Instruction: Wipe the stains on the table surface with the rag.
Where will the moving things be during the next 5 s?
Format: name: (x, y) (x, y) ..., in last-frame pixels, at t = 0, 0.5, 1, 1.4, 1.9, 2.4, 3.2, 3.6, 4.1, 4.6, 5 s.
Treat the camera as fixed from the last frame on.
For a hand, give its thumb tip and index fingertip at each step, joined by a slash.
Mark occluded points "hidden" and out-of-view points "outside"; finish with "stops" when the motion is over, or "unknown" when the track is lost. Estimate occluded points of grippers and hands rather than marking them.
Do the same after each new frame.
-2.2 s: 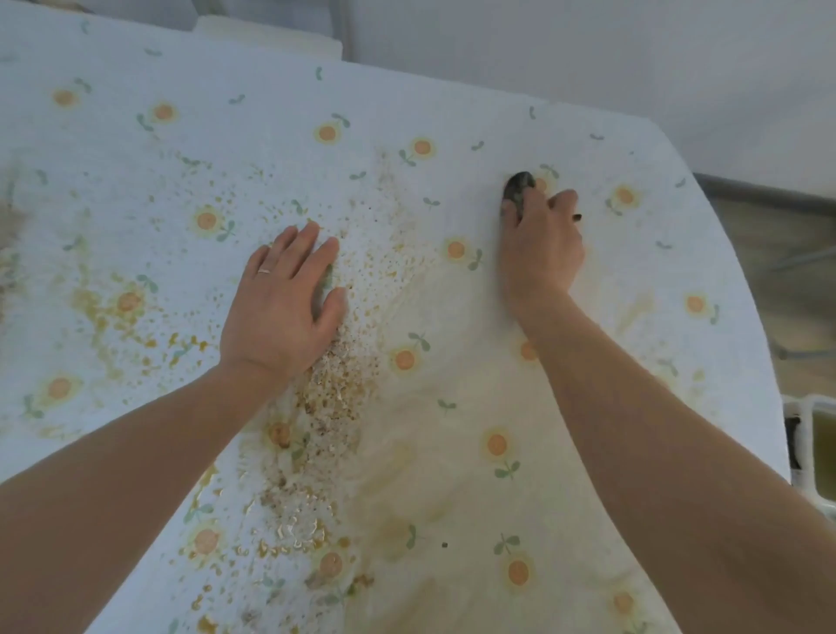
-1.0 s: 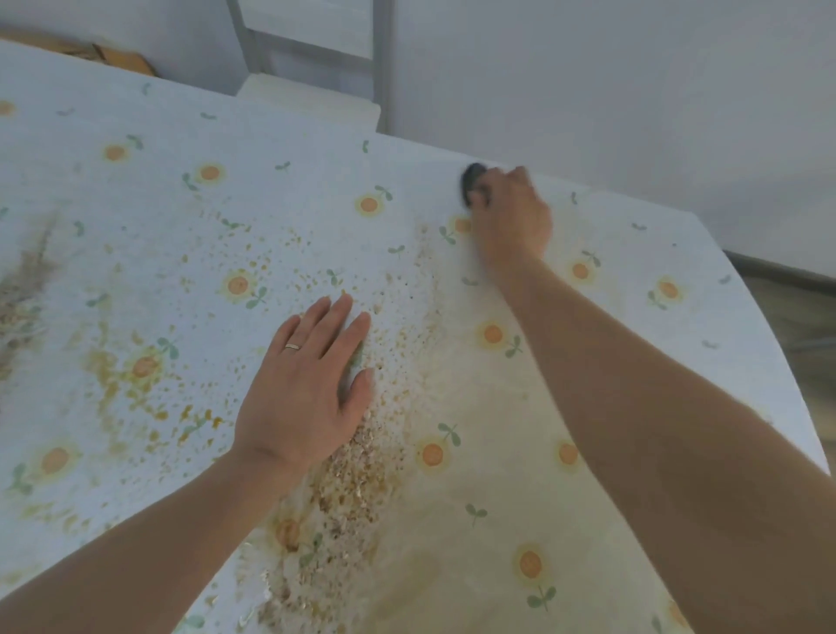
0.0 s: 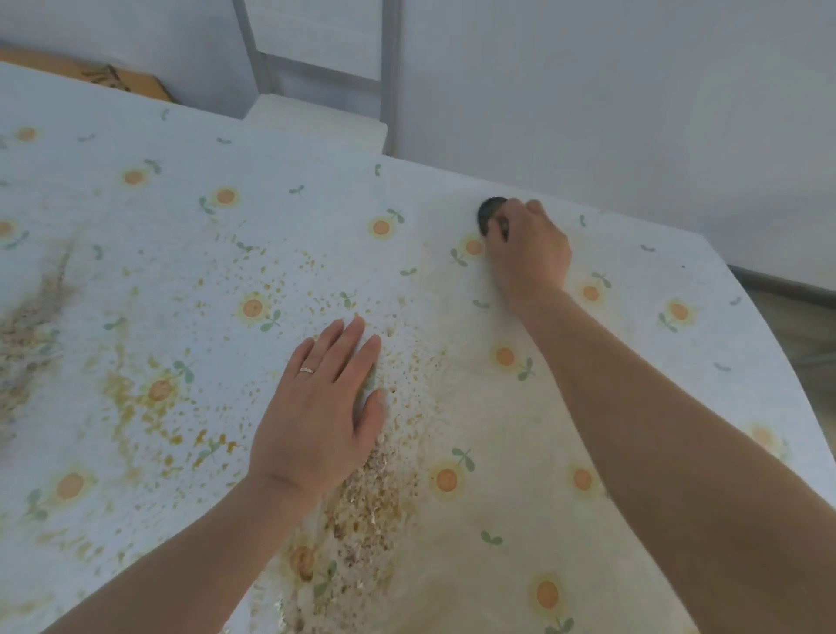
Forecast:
dark grey-green rag: (498, 216) (474, 235) (481, 269) (439, 376) (392, 388) (399, 312) (325, 502) (320, 466) (415, 404) (433, 297) (360, 425)
left hand: (378, 388)/(368, 339) (379, 387)/(363, 339) (373, 385)/(360, 343) (360, 383)/(359, 344) (359, 381)/(360, 342) (347, 365)/(356, 338) (201, 461)/(215, 403) stops
right hand: (495, 218)/(501, 220) (476, 227)/(481, 222) (479, 264)/(490, 266) (442, 383)/(445, 383) (391, 397)/(401, 405) (399, 315)/(409, 309) (327, 524)/(337, 516) (321, 479)/(331, 476) (396, 402)/(419, 416) (429, 293)/(441, 300) (353, 429)/(365, 433)

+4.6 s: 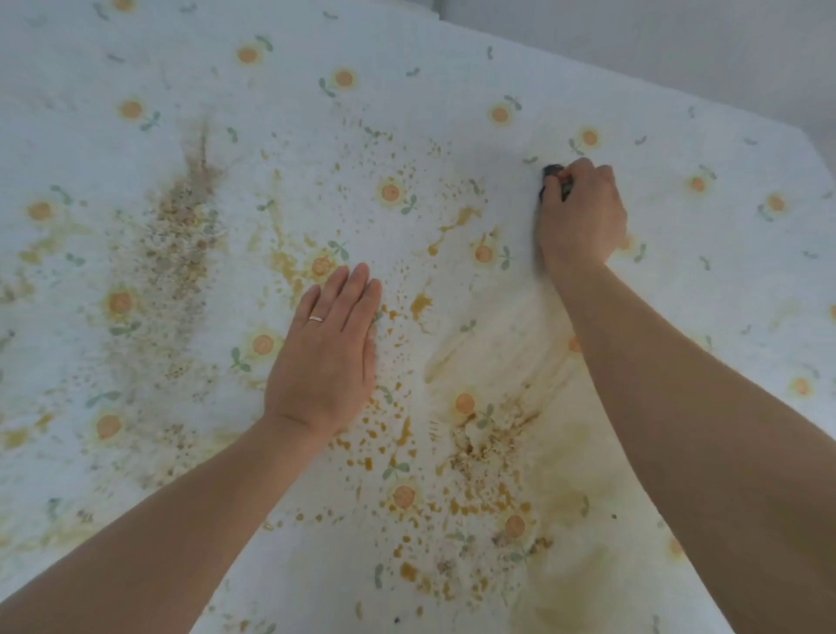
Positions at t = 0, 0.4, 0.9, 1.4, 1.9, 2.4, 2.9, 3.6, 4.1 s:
dark grey-green rag: (559, 183) (504, 297) (477, 358) (452, 386) (463, 233) (532, 111) (569, 109) (519, 44) (533, 107)
right hand: (559, 178)/(564, 187) (500, 299)/(505, 305) (478, 363)/(484, 380) (445, 399)/(459, 401) (460, 234)/(472, 238) (537, 108)/(541, 119) (577, 103)/(584, 117) (524, 42)/(534, 47) (542, 106)/(541, 101)

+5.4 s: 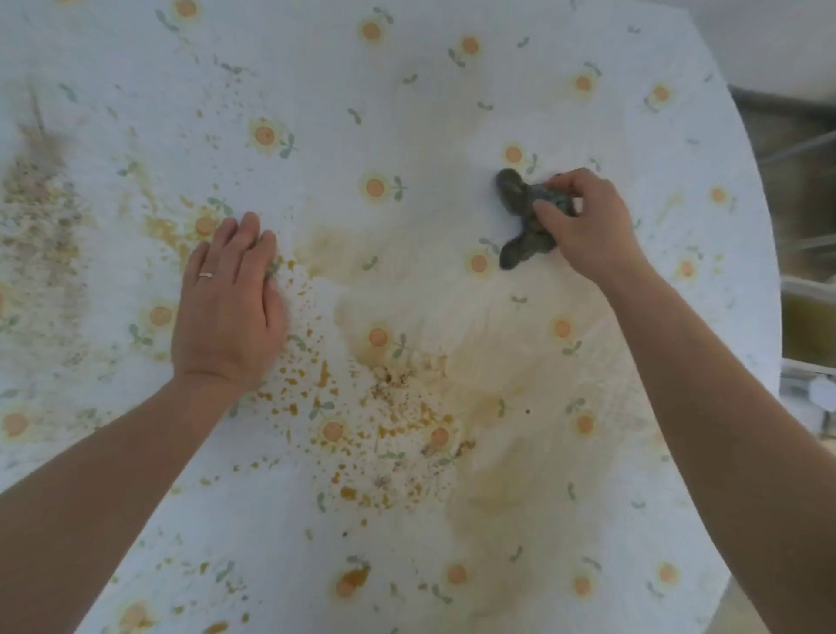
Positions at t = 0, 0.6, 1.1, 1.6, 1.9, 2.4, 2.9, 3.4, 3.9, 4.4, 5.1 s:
dark grey-green rag: (530, 216) (344, 255) (380, 246) (507, 232) (405, 383) (354, 420) (320, 470) (409, 384) (431, 361) (542, 365) (433, 427)
left hand: (269, 278)/(259, 234) (267, 279)/(258, 234) (267, 277)/(259, 232) (265, 276)/(257, 231) (266, 276)/(257, 233) (266, 276)/(258, 233) (267, 278)/(260, 237) (270, 283)/(262, 241) (254, 507)/(262, 447) stops
right hand: (540, 203)/(549, 189) (343, 269)/(365, 255) (374, 253)/(375, 237) (499, 227)/(513, 227) (394, 382)/(405, 382) (351, 415)/(360, 422) (323, 463)/(332, 468) (413, 386)/(414, 382) (431, 359)/(433, 354) (539, 372)/(543, 370) (427, 420)/(440, 416)

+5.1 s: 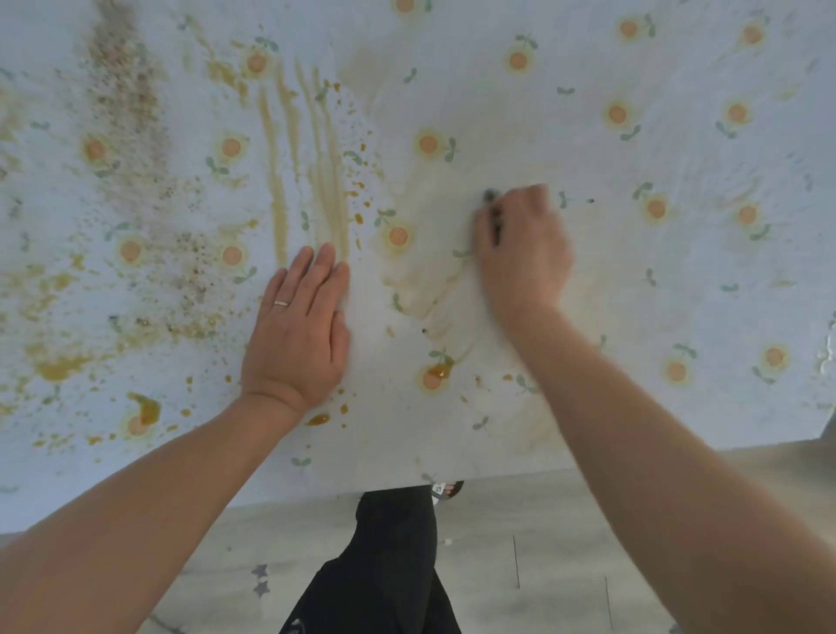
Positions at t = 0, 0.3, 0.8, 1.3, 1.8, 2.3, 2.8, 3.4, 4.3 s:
dark grey-green rag: (495, 218) (426, 289) (375, 364) (421, 317) (489, 269) (444, 304) (406, 332) (393, 260) (627, 172)
right hand: (488, 204)/(501, 212) (417, 283)/(429, 279) (381, 361)/(395, 370) (416, 308)/(434, 317) (487, 249)/(493, 267) (439, 291)/(445, 301) (397, 325)/(419, 331) (400, 261)/(399, 259) (639, 175)/(626, 172)

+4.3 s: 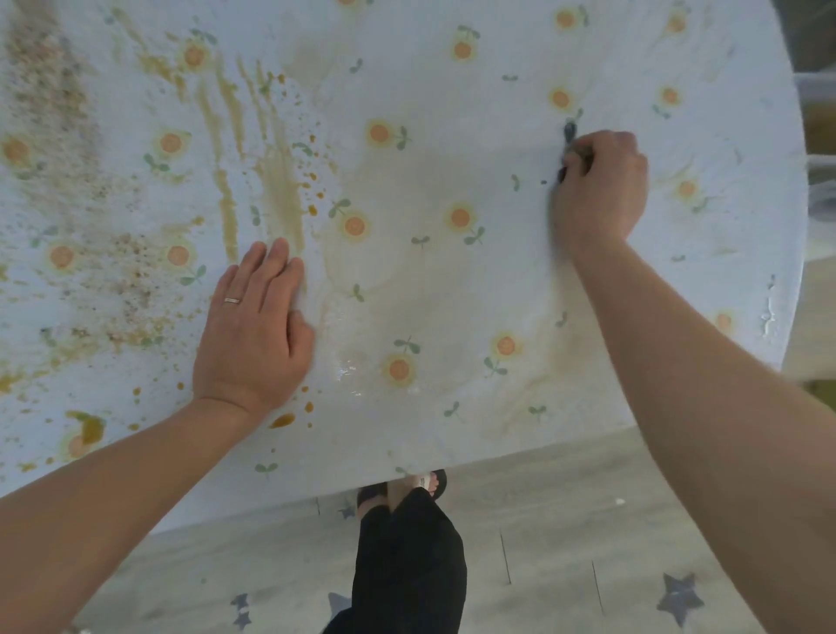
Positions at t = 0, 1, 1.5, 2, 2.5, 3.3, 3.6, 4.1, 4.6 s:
dark grey-green rag: (575, 153) (411, 381) (407, 395) (432, 342) (384, 255) (210, 338) (355, 214) (235, 294) (274, 314)
left hand: (293, 310)/(286, 259) (294, 309)/(287, 258) (298, 311)/(290, 259) (152, 332)/(152, 282) (137, 346)/(110, 288) (132, 333)/(95, 273) (130, 290)/(92, 228) (127, 293)/(95, 231) (123, 292)/(94, 233)
right hand: (586, 155)/(574, 153) (419, 380)/(415, 370) (404, 405)/(404, 395) (428, 346)/(434, 337) (378, 250)/(390, 245) (212, 336)/(219, 334) (351, 211)/(361, 210) (240, 294)/(249, 294) (274, 317)/(279, 310)

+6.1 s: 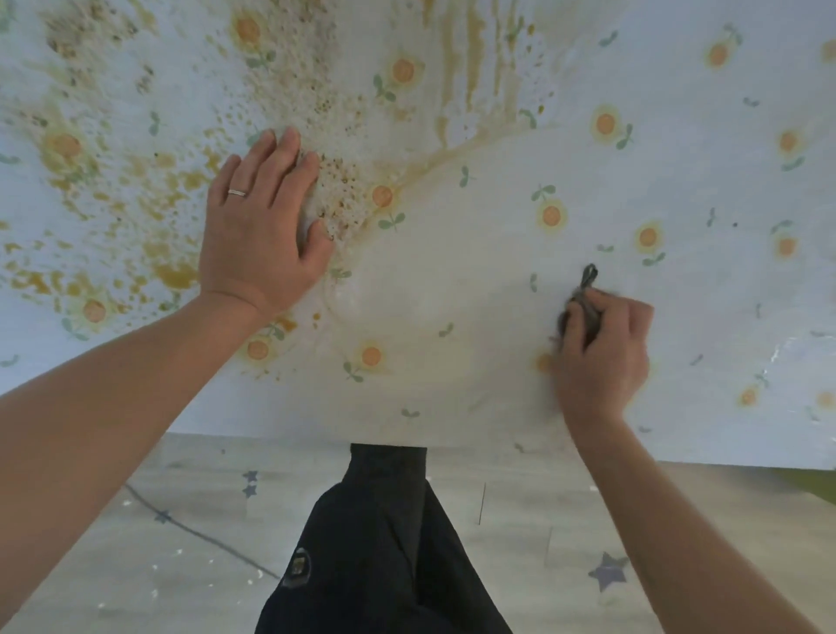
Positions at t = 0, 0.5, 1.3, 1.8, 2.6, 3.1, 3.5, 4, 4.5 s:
dark grey-green rag: (584, 307) (514, 255) (464, 253) (585, 136) (434, 58) outside outside outside outside
left hand: (317, 214)/(301, 149) (319, 217)/(301, 148) (313, 219)/(297, 150) (318, 228)/(308, 154) outside outside outside outside outside
right hand: (579, 303)/(587, 294) (517, 254)/(520, 247) (464, 253)/(464, 243) (588, 120)/(593, 138) (437, 68)/(447, 52) outside outside outside outside

